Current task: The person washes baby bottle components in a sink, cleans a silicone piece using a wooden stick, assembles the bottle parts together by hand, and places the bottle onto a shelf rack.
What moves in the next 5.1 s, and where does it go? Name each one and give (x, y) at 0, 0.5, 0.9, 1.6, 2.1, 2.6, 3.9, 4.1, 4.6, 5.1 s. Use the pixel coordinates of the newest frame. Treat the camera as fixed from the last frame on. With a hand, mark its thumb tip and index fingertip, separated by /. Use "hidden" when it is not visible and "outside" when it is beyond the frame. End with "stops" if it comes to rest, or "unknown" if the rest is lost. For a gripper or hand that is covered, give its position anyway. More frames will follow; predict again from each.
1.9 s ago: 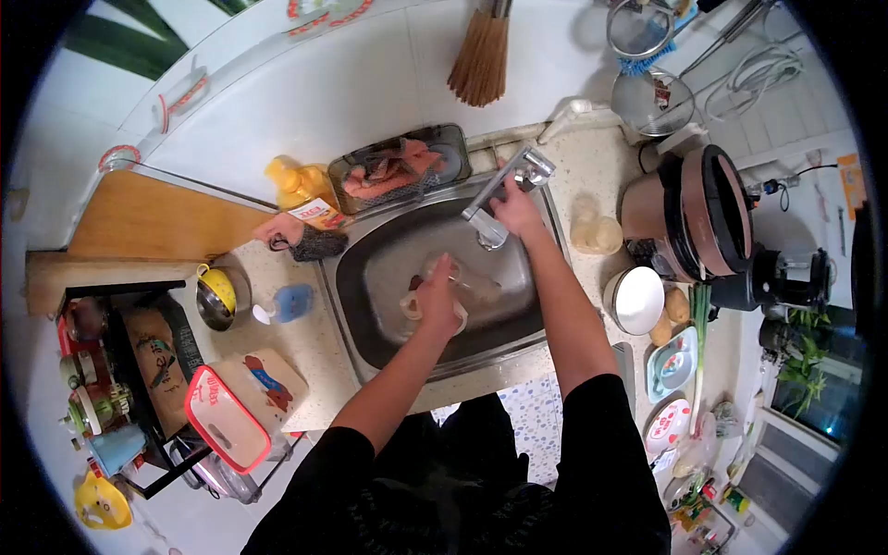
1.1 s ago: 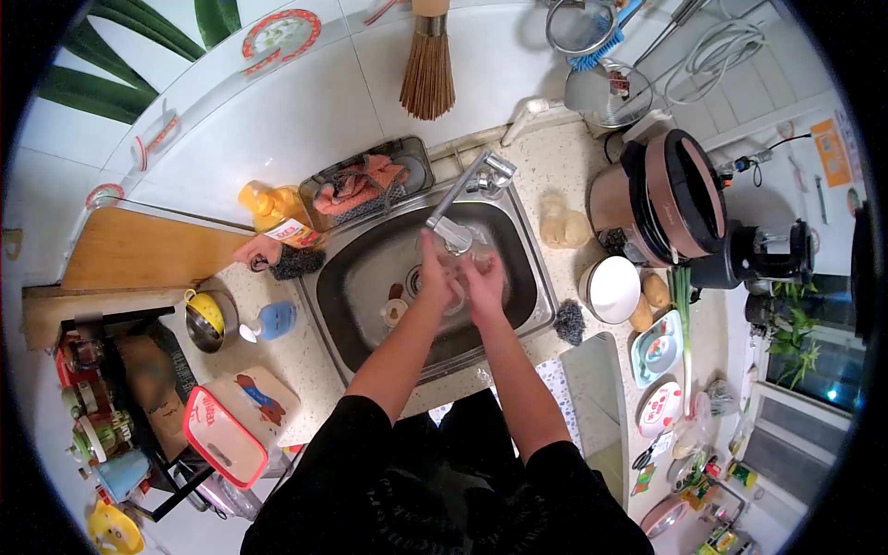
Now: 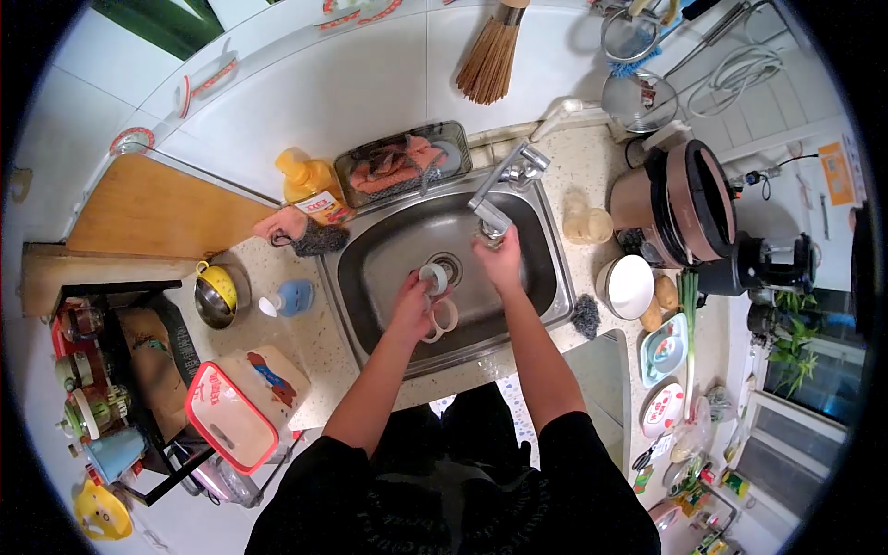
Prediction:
clear baby bottle body: (490, 239) (490, 231) (494, 225) (496, 221) (477, 280) (472, 295) (471, 302) (467, 301) (467, 326) (445, 362)
white bottle handle ring: (443, 318) (445, 318) (438, 330) (432, 344) (415, 342) (407, 351) (409, 327) (413, 325) (426, 319) (442, 312)
bottle nipple with pale blue collar and straw: (433, 279) (435, 282) (427, 291) (416, 299) (408, 294) (399, 297) (431, 290) (429, 286) (431, 287) (411, 261)
left hand: (428, 278)/(429, 266) (427, 278)/(435, 270) (422, 292)/(428, 282) (414, 299)/(422, 291) (404, 299)/(406, 280) (393, 307)/(398, 280) (427, 281)/(433, 273) (434, 288)/(435, 269) (444, 308)/(454, 290) (386, 256)/(433, 257)
right hand: (473, 242)/(492, 218) (473, 238)/(495, 205) (486, 205)/(509, 163) (483, 204)/(509, 164) (468, 280)/(478, 258) (467, 302)/(472, 279) (456, 311)/(477, 285) (452, 311)/(476, 283) (449, 325)/(464, 303) (434, 345)/(445, 307)

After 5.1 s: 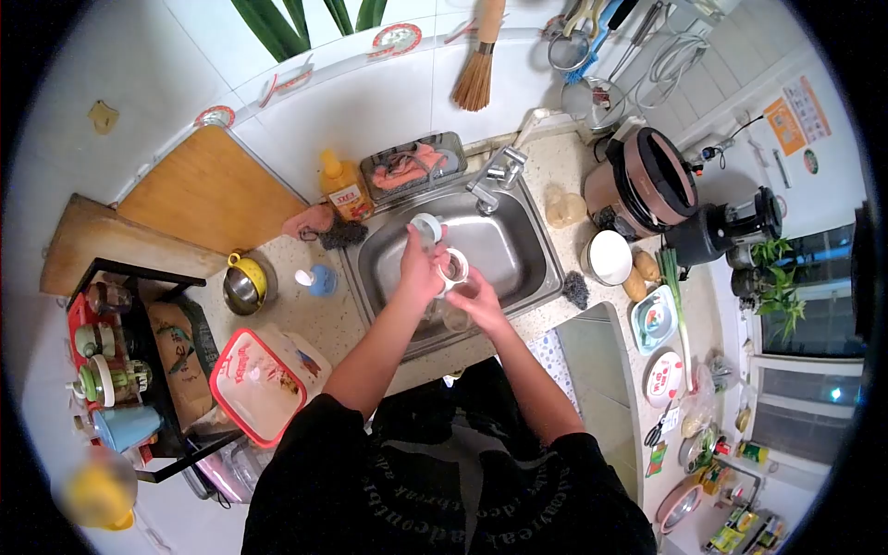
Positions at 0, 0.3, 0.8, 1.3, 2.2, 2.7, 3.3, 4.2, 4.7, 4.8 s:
clear baby bottle body: (458, 311) (466, 311) (475, 291) (461, 278) (448, 248) (466, 255) (483, 266) (482, 276) (478, 262) (480, 264)
white bottle handle ring: (452, 268) (465, 266) (498, 251) (508, 244) (510, 270) (512, 274) (515, 269) (505, 270) (516, 264) (520, 269)
bottle nipple with pale blue collar and straw: (426, 229) (432, 231) (453, 267) (426, 270) (440, 230) (421, 231) (441, 242) (444, 269) (424, 234) (425, 233)
left hand: (407, 224)/(443, 227) (417, 226)/(436, 224) (444, 259)/(447, 253) (433, 263)/(432, 260) (457, 249)/(456, 235) (442, 234)/(420, 219) (465, 245)/(442, 232) (457, 262)/(446, 258) (443, 232)/(420, 219) (447, 233)/(421, 220)
right hand: (448, 293)/(455, 266) (472, 272)/(462, 269) (509, 247)/(506, 238) (509, 245)/(504, 237) (516, 269)/(508, 258) (515, 262)/(509, 254) (531, 247)/(519, 239) (514, 271)/(506, 241) (501, 284)/(518, 233) (503, 290)/(522, 239)

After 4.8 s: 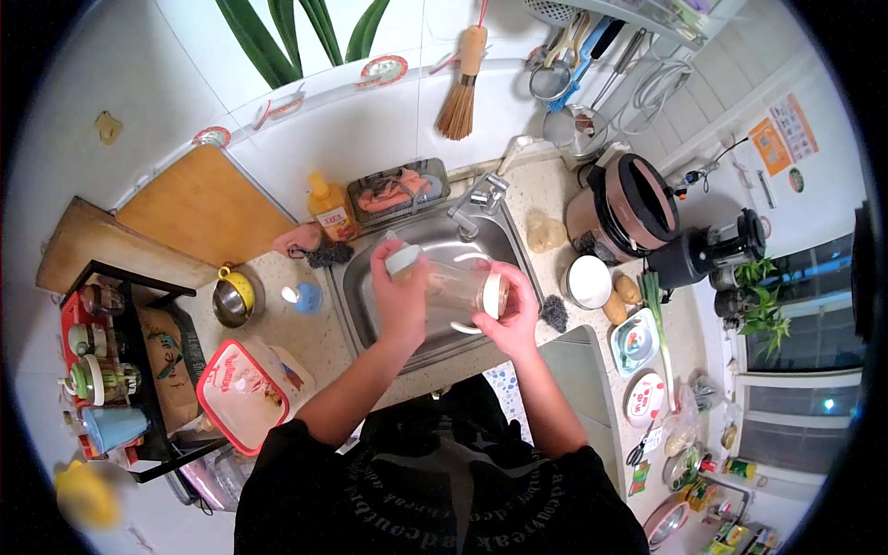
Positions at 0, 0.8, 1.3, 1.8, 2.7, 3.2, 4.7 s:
white bottle handle ring: (490, 294) (485, 298) (482, 294) (476, 291) (469, 289) (476, 299) (464, 301)
bottle nipple with pale blue collar and straw: (402, 258) (399, 264) (402, 262) (415, 274) (394, 257) (402, 265) (395, 260)
left hand: (423, 259)/(400, 246) (415, 264)/(396, 253) (420, 264)/(403, 250) (424, 272)/(414, 262) (411, 261)/(392, 246) stops
right hand: (473, 314)/(493, 266) (470, 307)/(491, 276) (473, 300)/(485, 274) (491, 287)/(485, 257) (463, 302)/(469, 265) (488, 262)/(478, 269) (461, 335)/(477, 273)

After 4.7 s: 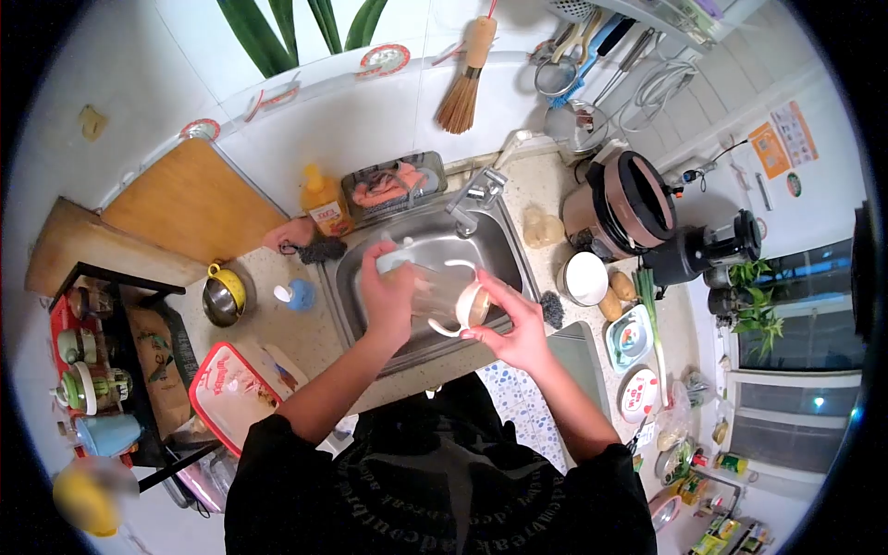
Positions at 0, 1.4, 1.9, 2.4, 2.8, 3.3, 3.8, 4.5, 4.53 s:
clear baby bottle body: (440, 297) (449, 299) (454, 298) (426, 274) (421, 275) (411, 280) (396, 295) hidden hidden
white bottle handle ring: (468, 304) (469, 301) (475, 303) (418, 264) (383, 265) (406, 257) (386, 272) hidden hidden
bottle nipple with pale blue collar and straw: (394, 259) (420, 263) (416, 267) (453, 260) (471, 288) (424, 290) (463, 286) (525, 308) (527, 309)
left hand: (410, 267)/(396, 248) (421, 267)/(421, 254) (423, 270)/(416, 253) (412, 255)/(444, 248) (440, 267)/(468, 258) (403, 260)/(408, 249) (373, 259)/(383, 261) (435, 287)/(432, 272) (436, 288)/(433, 271)
right hand: (465, 338)/(482, 275) (490, 323)/(487, 268) (458, 322)/(477, 270) (470, 309)/(480, 284) (465, 309)/(480, 277) (416, 304)/(417, 275) (455, 294)/(463, 278) (517, 314)/(527, 299) (517, 316)/(528, 300)

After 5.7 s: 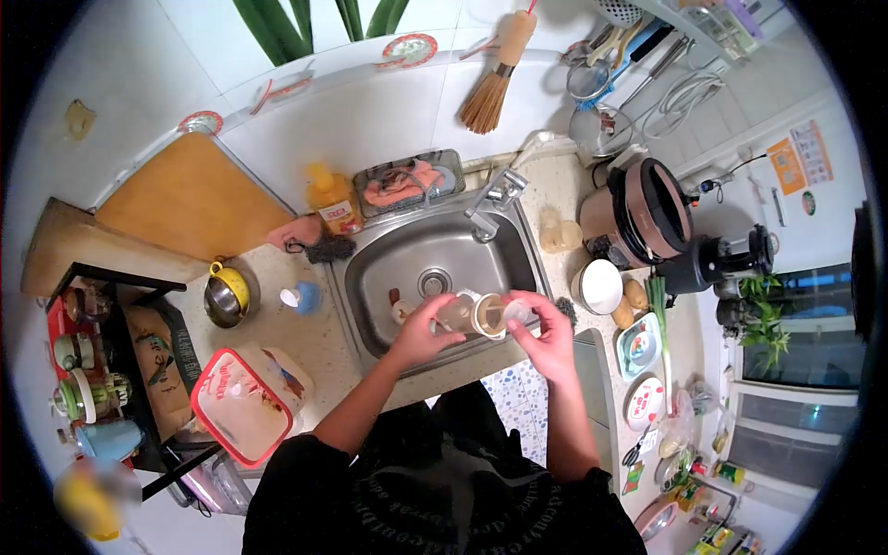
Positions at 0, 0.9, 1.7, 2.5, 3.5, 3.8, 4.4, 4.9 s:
clear baby bottle body: (462, 314) (451, 292) (457, 316) (465, 319) (459, 338) (451, 331) (441, 324) (428, 327)
white bottle handle ring: (484, 315) (459, 283) (482, 317) (489, 317) (495, 338) (497, 336) (482, 325) (462, 321)
bottle nipple with pale blue collar and straw: (518, 311) (444, 349) (527, 316) (540, 312) (521, 338) (519, 337) (501, 323) (478, 317)
left hand: (462, 338)/(455, 296) (457, 329)/(438, 284) (446, 341)/(439, 291) (449, 357)/(452, 302) (432, 340)/(451, 318) (436, 359)/(448, 310) (428, 350)/(437, 310) (419, 356)/(417, 313)
right hand: (510, 323)/(512, 301) (428, 355)/(443, 326) (524, 344)/(541, 290) (539, 339)/(553, 291) (523, 357)/(529, 326) (522, 335)/(528, 318) (498, 339)/(502, 303) (474, 339)/(477, 301)

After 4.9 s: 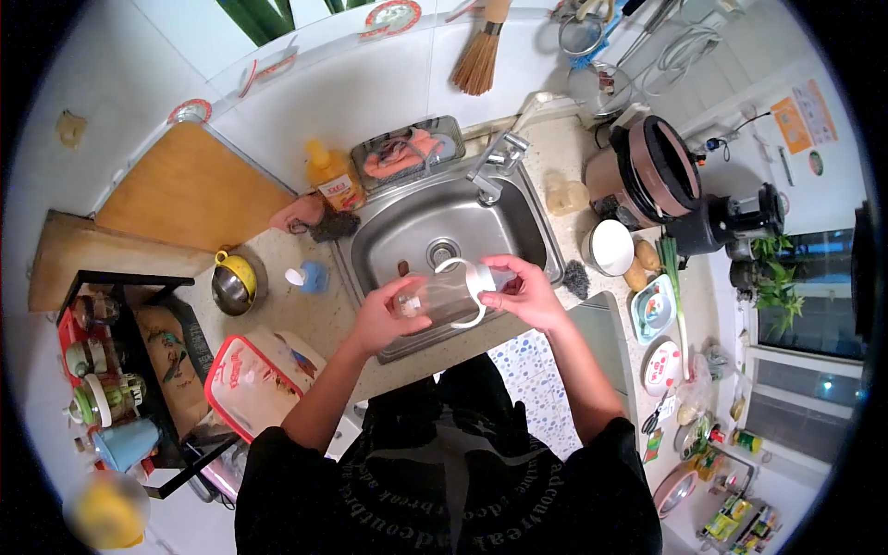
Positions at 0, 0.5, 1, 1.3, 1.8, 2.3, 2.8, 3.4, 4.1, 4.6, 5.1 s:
clear baby bottle body: (436, 294) (397, 325) (382, 336) (400, 331) (434, 320) (459, 309) (459, 309) (458, 309) (457, 313) (452, 302) (428, 311)
white bottle handle ring: (470, 286) (396, 293) (372, 309) (394, 302) (426, 291) (447, 279) (444, 279) (447, 279) (452, 286) (463, 281) (441, 290)
bottle nipple with pale blue collar and straw: (486, 280) (397, 282) (369, 299) (392, 291) (422, 280) (444, 268) (440, 268) (442, 269) (447, 272) (466, 269) (446, 277)
small clear bottle cap: hidden hidden hidden (483, 214) (484, 213) (485, 213) (481, 211) hidden hidden (492, 250) (485, 256)
left hand: (428, 324)/(423, 281) (390, 340)/(404, 328) (377, 354)/(383, 355) (398, 348)/(408, 338) (431, 341)/(437, 325) (461, 326)/(467, 318) (461, 326)/(466, 311) (465, 327)/(461, 310) (468, 334)/(459, 312) (458, 329)/(441, 312) (431, 339)/(420, 319)
right hand: (483, 302)/(484, 264) (418, 283)/(424, 287) (419, 313)/(420, 305) (476, 217)/(476, 206) (478, 210)/(480, 191) (476, 213)/(479, 193) (495, 188)/(475, 194) (483, 194)/(487, 180) (485, 169)/(482, 165) (510, 237)/(487, 244) (479, 264)/(488, 243)

